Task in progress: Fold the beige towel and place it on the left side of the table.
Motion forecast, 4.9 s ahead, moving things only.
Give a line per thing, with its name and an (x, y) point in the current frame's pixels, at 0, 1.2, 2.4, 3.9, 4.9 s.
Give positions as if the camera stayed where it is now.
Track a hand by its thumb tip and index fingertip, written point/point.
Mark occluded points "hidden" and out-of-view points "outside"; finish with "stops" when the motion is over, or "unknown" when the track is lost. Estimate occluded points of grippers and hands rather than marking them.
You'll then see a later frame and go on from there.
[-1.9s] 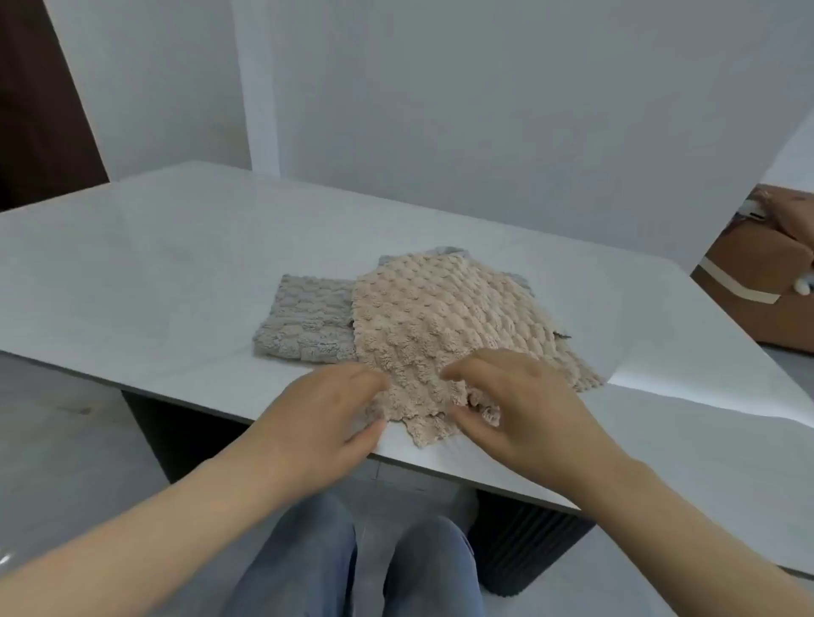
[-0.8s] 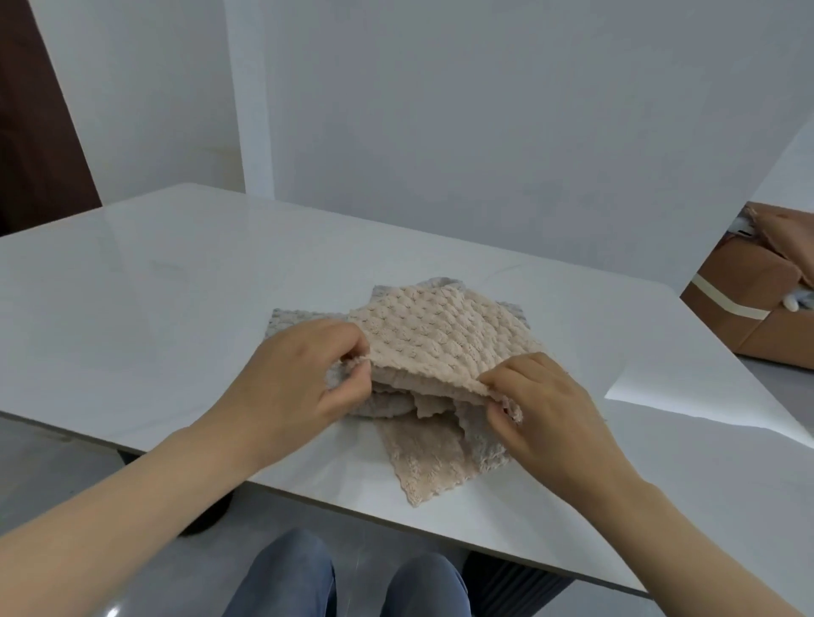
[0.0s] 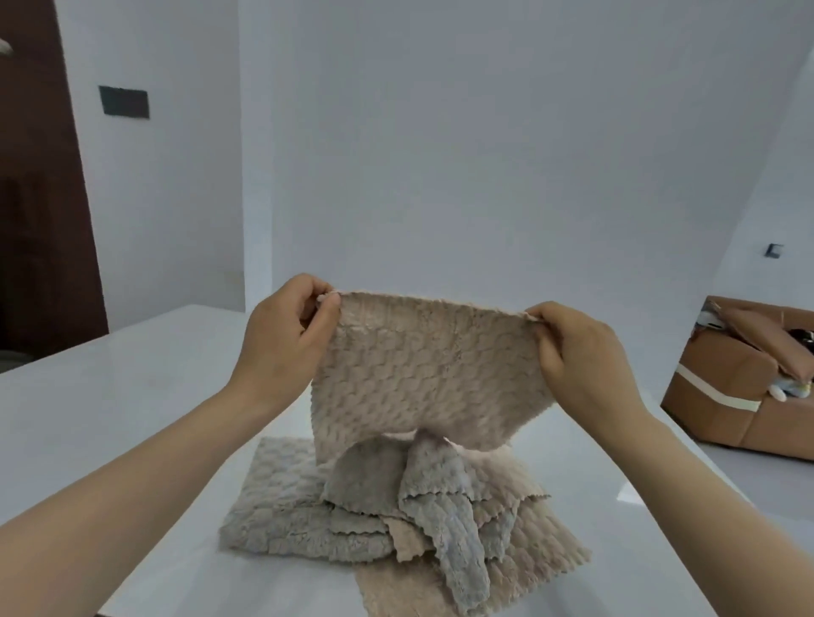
beige textured towel: (430, 369) (368, 461) (349, 502) (342, 512) (296, 453)
left hand: (335, 291)/(334, 313) (295, 330)/(289, 365) (318, 446)/(317, 429) (317, 431)/(332, 424) (240, 325)/(250, 333)
right hand: (542, 324)/(523, 326) (439, 368)/(433, 363) (355, 420)/(362, 422) (330, 425)/(335, 424) (369, 349)/(374, 357)

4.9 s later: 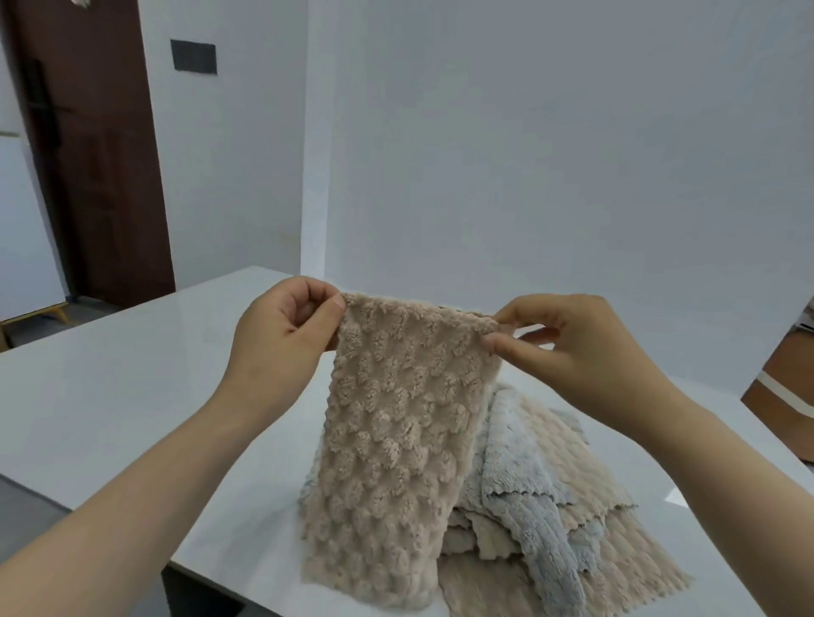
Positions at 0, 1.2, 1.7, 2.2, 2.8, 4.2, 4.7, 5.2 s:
beige textured towel: (397, 445) (401, 469) (413, 479) (444, 473) (455, 482) (451, 502) (463, 518) (447, 540)
left hand: (337, 298)/(346, 307) (435, 342)/(436, 344) (424, 391)/(414, 372) (408, 439)/(392, 444) (377, 480)/(367, 495) (334, 432)/(336, 450) (375, 417)/(375, 432) (419, 463)/(417, 456)
right hand: (484, 338)/(488, 346) (458, 349)/(459, 357) (457, 351)/(465, 369) (490, 349)/(495, 370) (520, 360)/(523, 376) (550, 417)/(556, 442) (554, 432)/(556, 457) (472, 468)/(479, 477)

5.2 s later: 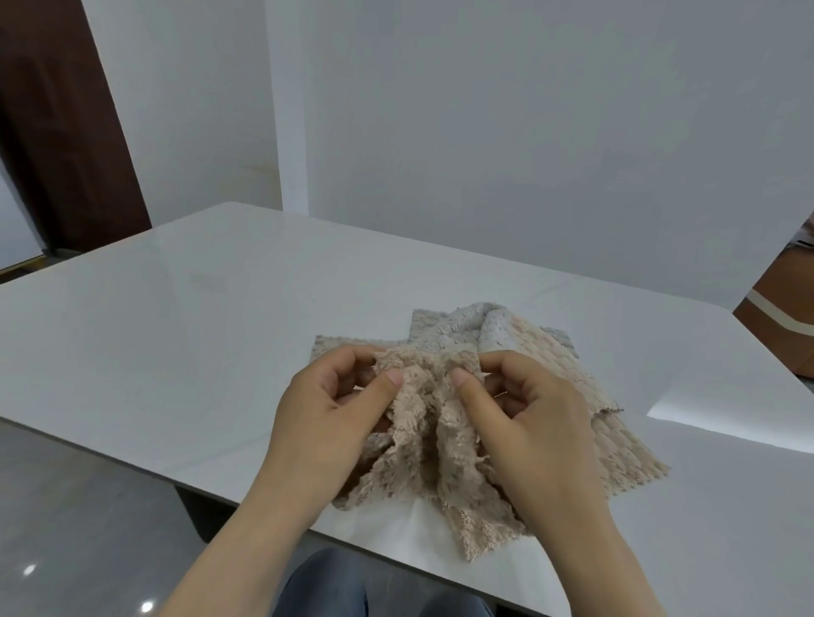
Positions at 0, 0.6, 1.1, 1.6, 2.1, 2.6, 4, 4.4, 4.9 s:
beige textured towel: (430, 439) (413, 449) (409, 460) (405, 460) (387, 446) (379, 446) (377, 460) (371, 468) (375, 471)
left hand: (400, 370)/(399, 364) (392, 387)/(394, 375) (384, 381)/(383, 381) (398, 377)/(396, 379) (371, 378)/(372, 382) (331, 366)/(336, 369) (347, 425)/(325, 394) (347, 458)/(347, 422) (351, 531)/(357, 421)
right hand: (454, 370)/(461, 378) (419, 400)/(411, 358) (408, 388)/(437, 384) (404, 378)/(429, 378) (423, 377)/(428, 384) (421, 400)/(460, 416) (440, 542)/(408, 490) (402, 519)/(396, 441) (397, 526)/(400, 435)

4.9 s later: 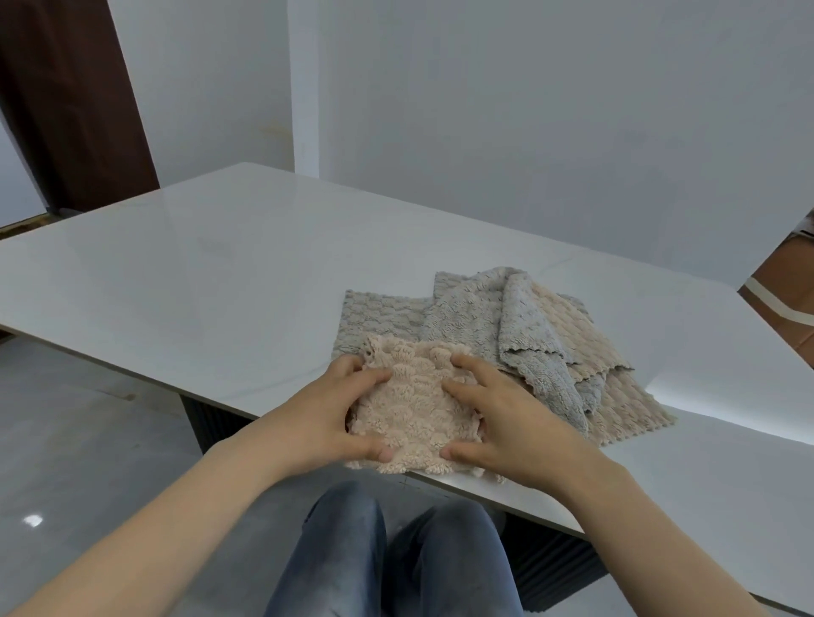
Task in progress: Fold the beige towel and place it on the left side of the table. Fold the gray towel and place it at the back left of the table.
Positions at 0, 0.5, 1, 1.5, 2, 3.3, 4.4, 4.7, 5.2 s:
beige textured towel: (415, 405) (348, 347) (200, 291) (148, 286) (164, 284) stops
gray textured towel: (506, 327) (506, 327) (506, 327) (506, 327) (506, 327) (506, 327) (493, 320) (508, 331) (529, 354)
left hand: (399, 451)/(399, 360) (323, 389)/(336, 305) (169, 314)/(192, 266) (115, 297)/(142, 265) (154, 279)/(179, 254) (474, 359)/(483, 330) (468, 327)/(467, 331) (513, 336)/(514, 314) (541, 327)/(554, 320)
right hand: (438, 449)/(437, 375) (369, 387)/(381, 341) (223, 326)/(243, 297) (164, 310)/(181, 284) (201, 298)/(211, 274) (526, 361)/(516, 328) (531, 362)/(525, 345) (572, 342)/(545, 337) (597, 330)/(576, 327)

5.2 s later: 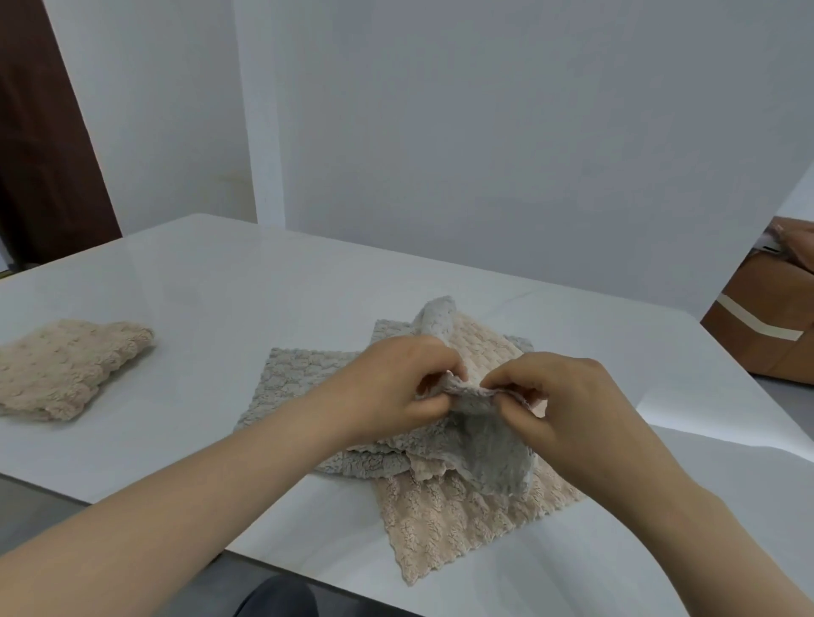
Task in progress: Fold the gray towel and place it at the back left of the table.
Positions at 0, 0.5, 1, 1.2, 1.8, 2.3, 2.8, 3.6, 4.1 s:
gray textured towel: (468, 407) (432, 385) (339, 340) (344, 336) (362, 408) (349, 420) (339, 444) (338, 453) (338, 442)
left hand: (447, 392)/(464, 382) (411, 356)/(384, 346) (309, 212)/(284, 224) (289, 167)/(213, 163) (245, 299)/(230, 308) (256, 292)/(263, 292) (252, 365)/(240, 354) (258, 364)/(253, 354) (230, 342)/(233, 331)
right hand: (501, 396)/(478, 394) (471, 313)/(455, 315) (433, 168)/(405, 163) (415, 109)/(389, 106) (400, 280)/(412, 290) (376, 281)/(370, 278) (334, 341)/(303, 328) (276, 366)/(271, 365) (246, 352)/(253, 357)

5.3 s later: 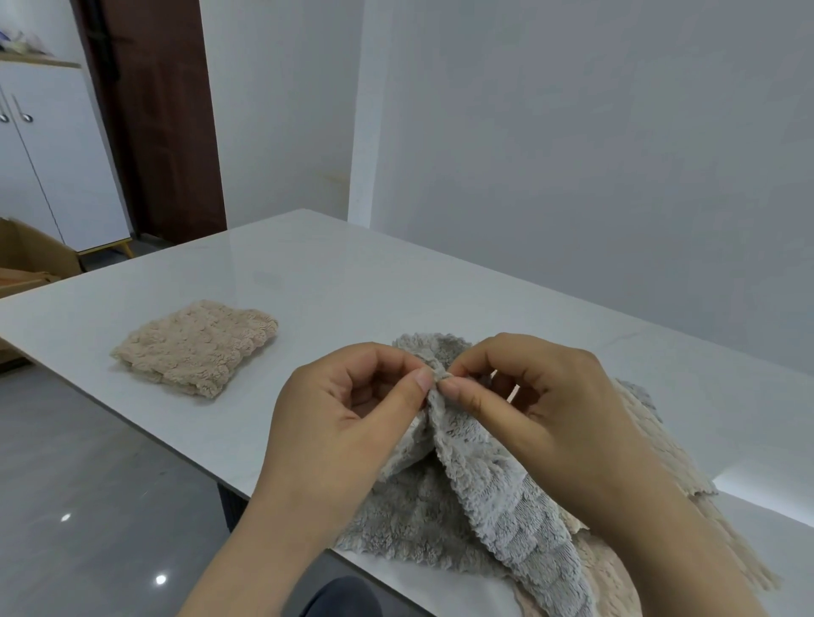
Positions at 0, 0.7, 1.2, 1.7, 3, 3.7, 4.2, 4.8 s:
gray textured towel: (458, 483) (426, 442) (438, 362) (395, 374) (477, 441) (495, 442) (481, 445) (466, 440)
left hand: (443, 377)/(437, 379) (368, 270)/(371, 281) (341, 172)/(354, 186) (377, 185)/(386, 196) (460, 404)/(442, 383) (434, 442)/(417, 437) (372, 447)/(354, 460) (338, 391)/(320, 420)
right hand: (438, 387)/(449, 399) (515, 340)/(506, 335) (528, 226)/(526, 203) (508, 294)/(490, 250) (529, 331)/(530, 353) (566, 333)/(561, 357) (584, 344)/(578, 367) (602, 357)/(595, 380)

